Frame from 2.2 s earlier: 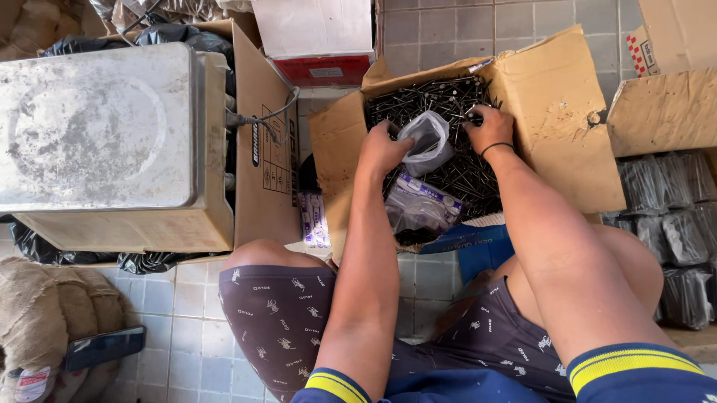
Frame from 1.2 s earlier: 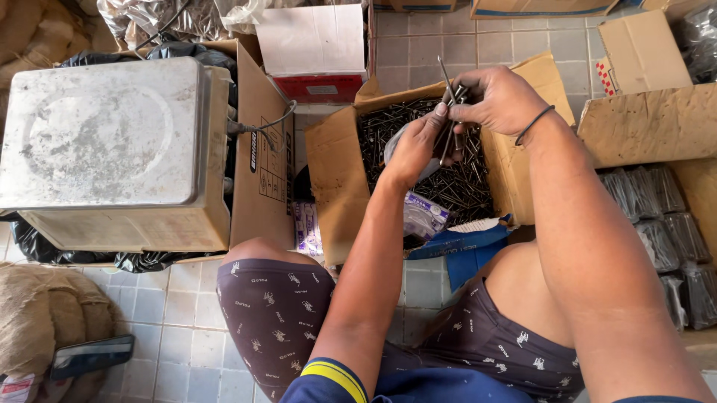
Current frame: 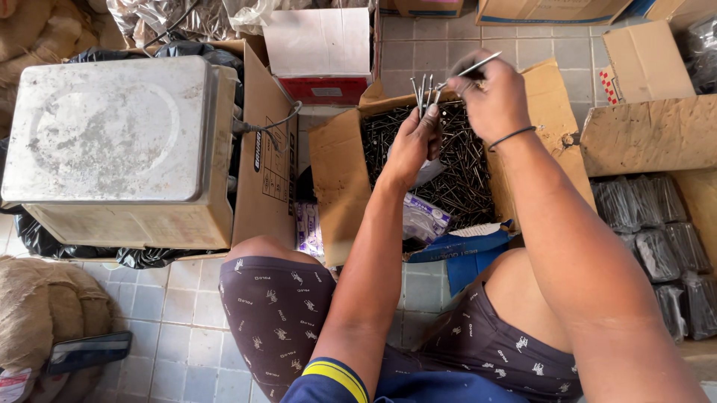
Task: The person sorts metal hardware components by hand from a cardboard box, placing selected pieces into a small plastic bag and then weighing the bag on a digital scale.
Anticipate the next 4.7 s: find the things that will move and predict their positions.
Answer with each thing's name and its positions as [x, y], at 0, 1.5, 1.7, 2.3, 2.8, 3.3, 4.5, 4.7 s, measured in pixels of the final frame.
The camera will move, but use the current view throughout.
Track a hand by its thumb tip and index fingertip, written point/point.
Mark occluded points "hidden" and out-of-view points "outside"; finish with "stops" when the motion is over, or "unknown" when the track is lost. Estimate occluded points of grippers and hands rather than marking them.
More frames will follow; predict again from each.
bunch of long metal nails: [426, 101] [424, 131] [402, 131] [417, 116] [401, 112] [409, 120] [411, 139] [414, 135]
left hand: [439, 111]/[437, 126] [431, 112]/[434, 127] [383, 100]/[398, 119] [406, 94]/[432, 88] [388, 93]/[424, 77] [394, 109]/[410, 140] [406, 154]/[392, 161] [400, 164]/[394, 160]
right hand: [448, 84]/[451, 79] [407, 121]/[401, 112] [444, 91]/[454, 106] [448, 87]/[450, 95] [405, 116]/[410, 115] [412, 122]/[427, 126] [394, 136]/[400, 139] [397, 136]/[405, 135]

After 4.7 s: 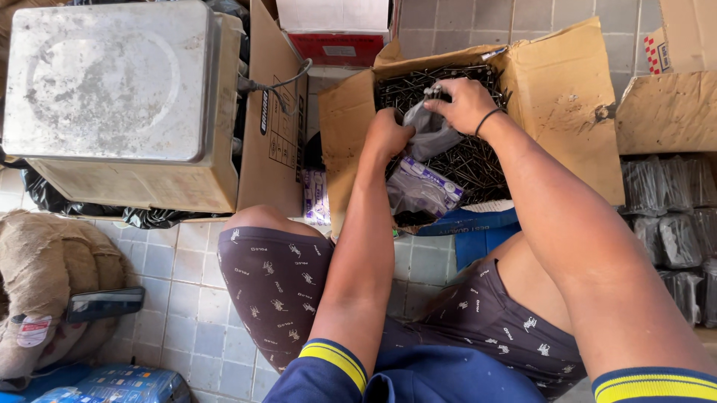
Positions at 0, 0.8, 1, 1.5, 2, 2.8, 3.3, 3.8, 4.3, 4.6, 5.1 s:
small clear plastic bag: [430, 131] [434, 126] [434, 123] [422, 100] stops
bunch of long metal nails: hidden hidden hidden hidden hidden hidden hidden [493, 109] [492, 91] [495, 77] [466, 59]
left hand: [416, 129]/[410, 124] [424, 115]/[411, 109] [422, 118]/[399, 112] [442, 70]/[439, 71] [389, 67]/[393, 71] [396, 70]/[402, 73] [402, 61]/[407, 66] [409, 63]/[414, 66] [490, 89]/[490, 92] [481, 102]/[482, 107] [466, 81]/[471, 90]
right hand: [415, 97]/[424, 97] [435, 113]/[436, 110] [478, 64]/[483, 62] [484, 96]/[504, 79] [480, 108]/[503, 87] [480, 106]/[494, 100] [481, 104]/[491, 107] [492, 113]/[500, 111] [491, 98]/[483, 105] [474, 83]/[482, 82] [497, 23]/[496, 24]

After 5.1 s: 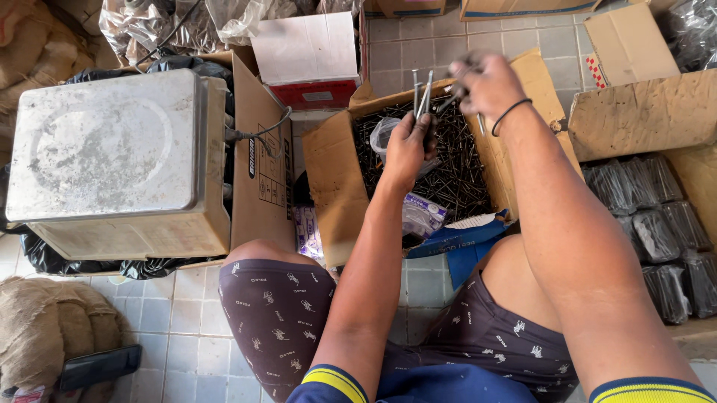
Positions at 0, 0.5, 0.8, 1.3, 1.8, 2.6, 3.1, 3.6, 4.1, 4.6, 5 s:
small clear plastic bag: [389, 141] [389, 141] [389, 141] [389, 141] [389, 141] [389, 141] [389, 141] [389, 141] [389, 141] [401, 159] [405, 166]
bunch of long metal nails: [427, 101] [419, 107] [426, 103] [427, 106] [414, 121] [416, 138] [436, 107] [394, 95] [405, 100] [393, 122] [404, 146]
left hand: [430, 118]/[435, 126] [430, 118]/[431, 129] [437, 125]/[445, 121] [440, 135]/[449, 120] [433, 137]/[427, 122] [398, 113]/[405, 116] [425, 114]/[438, 126] [380, 102]/[388, 129] [385, 105]/[394, 137] [380, 146]/[382, 150] [398, 148]/[395, 143]
right hand: [448, 68]/[448, 70] [424, 78]/[431, 80] [441, 65]/[437, 84] [418, 89]/[412, 81] [402, 96]/[401, 108] [424, 78]/[431, 87] [444, 50]/[439, 68] [378, 116]/[381, 109] [386, 102]/[394, 109] [378, 123]/[379, 123] [411, 153]/[415, 154]

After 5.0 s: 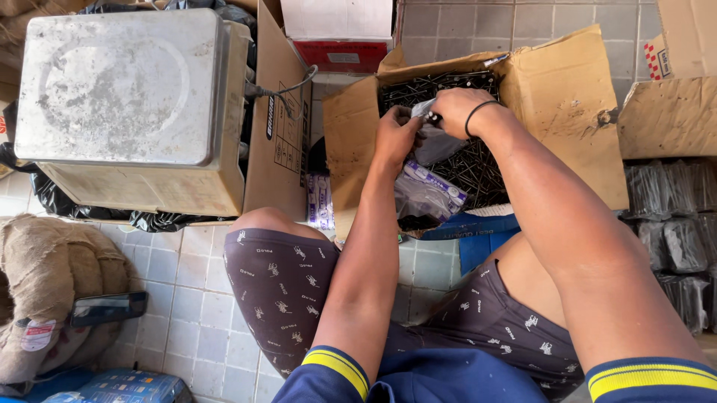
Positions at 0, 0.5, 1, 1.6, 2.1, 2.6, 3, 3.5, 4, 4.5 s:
small clear plastic bag: [435, 137] [434, 141] [441, 131] [451, 124] [446, 121] [443, 104] [441, 129] stops
bunch of long metal nails: hidden hidden hidden hidden hidden hidden hidden [491, 98] [478, 96] [463, 70]
left hand: [428, 117]/[424, 111] [439, 122]/[432, 110] [431, 121]/[414, 123] [443, 123]/[442, 123] [426, 125]/[416, 123] [427, 89]/[421, 109] [404, 82]/[405, 102] [399, 77]/[399, 92] [473, 93]/[464, 119] [464, 83]/[475, 98]
right hand: [439, 125]/[442, 127] [442, 134]/[447, 133] [471, 121]/[462, 123] [470, 110]/[456, 123] [462, 109]/[476, 94] [451, 112]/[460, 113] [452, 110]/[456, 115] [494, 110]/[481, 106] [481, 104]/[479, 98] [464, 58]/[464, 20]

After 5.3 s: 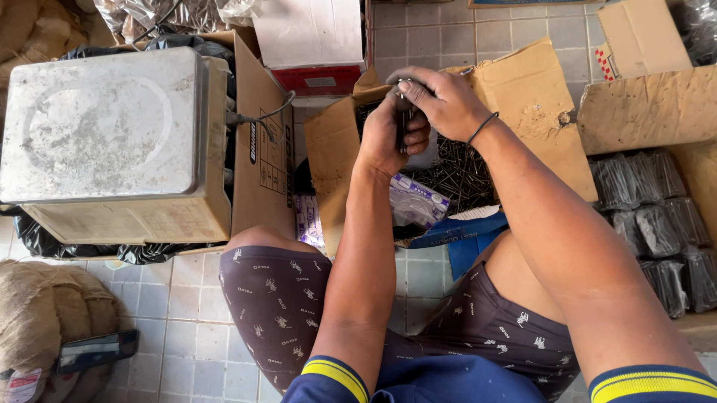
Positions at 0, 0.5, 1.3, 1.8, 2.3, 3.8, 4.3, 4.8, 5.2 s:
small clear plastic bag: [425, 154] [425, 154] [425, 154] [425, 154] [416, 143] [418, 138] [421, 142] [416, 134] [409, 128]
bunch of long metal nails: [402, 115] [374, 94] [407, 104] [401, 94] [415, 102] hidden hidden hidden hidden
left hand: [406, 92]/[409, 121] [362, 80]/[383, 51] [382, 96]/[392, 127] [379, 85]/[393, 115] [407, 127]/[392, 132] [402, 109]/[407, 122] [406, 118]/[401, 124] [405, 119]/[389, 123] [402, 113]/[387, 117]
right hand: [403, 91]/[391, 89] [383, 121]/[386, 102] [401, 112]/[401, 101] [384, 101]/[388, 96] [391, 100]/[409, 100] [437, 121]/[436, 116] [447, 136]/[448, 130] [443, 135]/[447, 122] [444, 152]/[444, 119]

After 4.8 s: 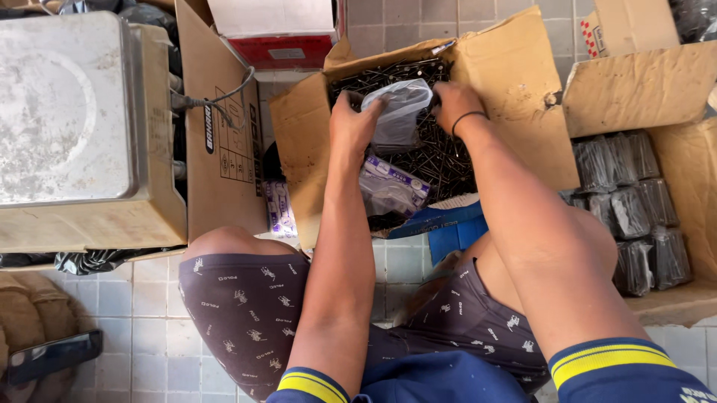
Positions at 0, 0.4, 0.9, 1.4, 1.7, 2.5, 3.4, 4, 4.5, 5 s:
small clear plastic bag: [397, 114] [388, 107] [381, 106] [387, 106] [387, 107] [389, 90] stops
bunch of long metal nails: hidden hidden hidden [440, 112] [459, 87] [451, 56] [425, 65] [408, 54] [403, 68] [390, 91]
left hand: [384, 96]/[366, 100] [380, 89]/[364, 94] [372, 87]/[362, 95] [375, 79]/[371, 84] [371, 75]/[364, 75] [438, 83]/[436, 76] [425, 70]/[432, 95] [400, 63]/[414, 90] [396, 60]/[417, 69] [391, 69]/[393, 89]
right hand: [425, 112]/[429, 98] [426, 130]/[426, 93] [427, 134]/[427, 113] [449, 127]/[452, 128] [460, 92]/[462, 93] [458, 11]/[464, 34] [406, 21]/[429, 38] outside/[495, 13] [384, 56]/[409, 75] [384, 51]/[381, 48]

